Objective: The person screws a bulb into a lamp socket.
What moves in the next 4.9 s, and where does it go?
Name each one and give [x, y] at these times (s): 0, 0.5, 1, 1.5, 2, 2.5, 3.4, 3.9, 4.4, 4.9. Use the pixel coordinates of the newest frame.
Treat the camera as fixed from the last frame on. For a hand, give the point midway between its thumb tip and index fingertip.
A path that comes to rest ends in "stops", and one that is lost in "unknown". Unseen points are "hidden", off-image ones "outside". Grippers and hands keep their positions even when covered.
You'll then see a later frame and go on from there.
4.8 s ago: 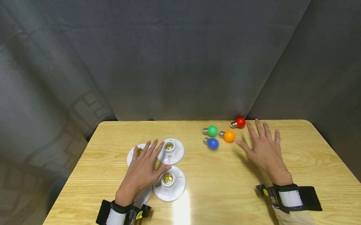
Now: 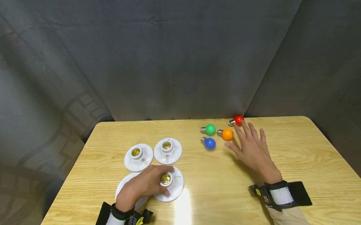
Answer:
white round lamp socket: [167, 182] [169, 183] [172, 182] [175, 182] [178, 182] [182, 182] [189, 183] [192, 182] [196, 182] [197, 181]
left hand: [173, 185] [172, 186] [175, 184] [178, 184] [182, 184] [186, 185] [193, 185] [196, 185] [199, 183] [200, 182]

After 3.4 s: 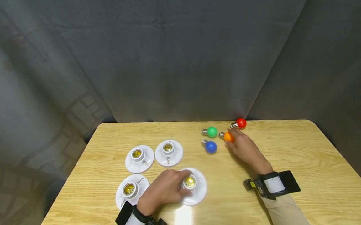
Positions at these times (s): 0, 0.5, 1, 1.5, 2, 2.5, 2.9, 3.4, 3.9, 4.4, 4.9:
white round lamp socket: [190, 185] [193, 185] [197, 185] [198, 184] [198, 183] [198, 182] [198, 181] [199, 179] stops
orange light bulb: [228, 137] [228, 137] [229, 137] [230, 137] [230, 137] [230, 135] [230, 133] [227, 137] [220, 143] [212, 149] [205, 159]
left hand: [193, 187] [196, 188] [200, 186] [201, 185] [201, 185] [201, 182] [201, 181] [202, 179] stops
right hand: [231, 137] [232, 137] [233, 137] [232, 137] [233, 136] [233, 134] [232, 132] [228, 135] [221, 143] [213, 151] [205, 163]

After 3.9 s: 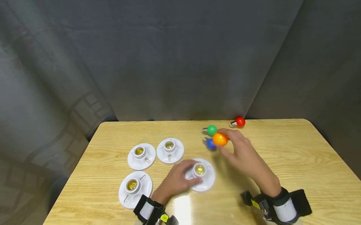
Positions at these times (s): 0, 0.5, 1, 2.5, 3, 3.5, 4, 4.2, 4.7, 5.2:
orange light bulb: [220, 139] [213, 145] [207, 154] [200, 164] stops
right hand: [221, 139] [213, 147] [206, 158] [199, 167] [198, 168] [198, 169] [199, 168] [198, 168] [199, 167] [197, 169]

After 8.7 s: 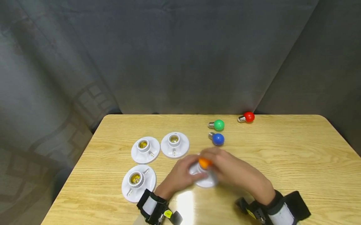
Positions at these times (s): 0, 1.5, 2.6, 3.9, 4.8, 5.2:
white round lamp socket: [204, 171] [204, 170] [205, 171] [212, 181] [214, 182] [214, 183]
orange light bulb: [205, 162] [205, 160] [207, 162] [214, 174] [216, 176] [216, 177]
left hand: [209, 167] [209, 168] [209, 170] [219, 178] [218, 182] [218, 183]
right hand: [207, 166] [207, 158] [207, 163] [217, 174] [216, 178] [218, 179]

